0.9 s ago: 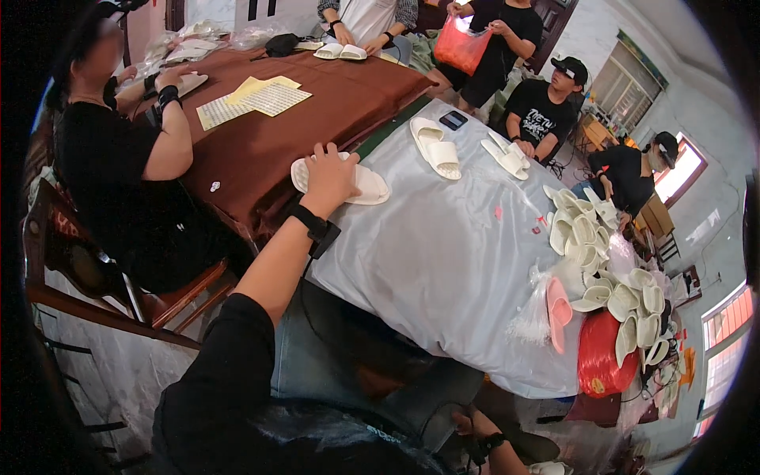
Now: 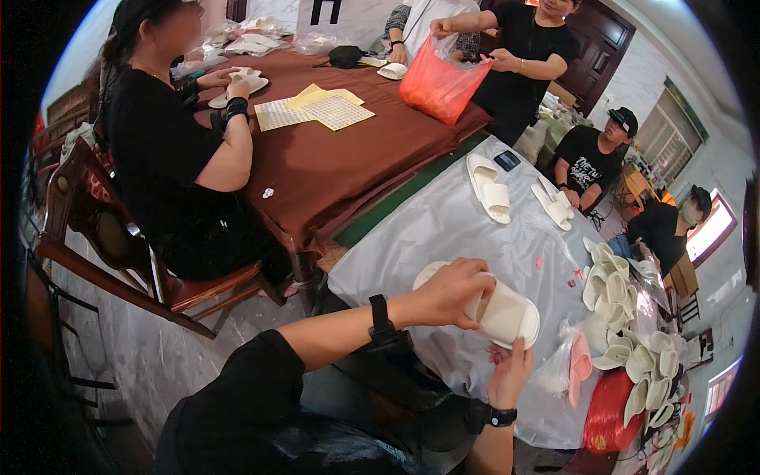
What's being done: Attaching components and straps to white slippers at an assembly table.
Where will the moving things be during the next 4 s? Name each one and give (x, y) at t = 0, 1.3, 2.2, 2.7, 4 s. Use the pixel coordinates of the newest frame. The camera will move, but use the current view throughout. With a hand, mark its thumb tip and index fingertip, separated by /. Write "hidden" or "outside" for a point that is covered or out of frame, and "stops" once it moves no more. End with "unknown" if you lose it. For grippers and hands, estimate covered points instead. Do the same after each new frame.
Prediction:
white slide slipper: (465, 293) (496, 313) (455, 289) (452, 286) (458, 292)
white slide slipper: (496, 312) (527, 370) (495, 317) (492, 311) (494, 308)
left hand: (478, 325)/(483, 294) (506, 316)/(529, 298) (450, 293)/(446, 252) (437, 287)/(450, 257) (402, 282)/(388, 288)
right hand: (521, 339)/(513, 332) (588, 376)/(581, 368) (501, 347)/(518, 333) (484, 346)/(497, 330) (458, 444)/(478, 446)

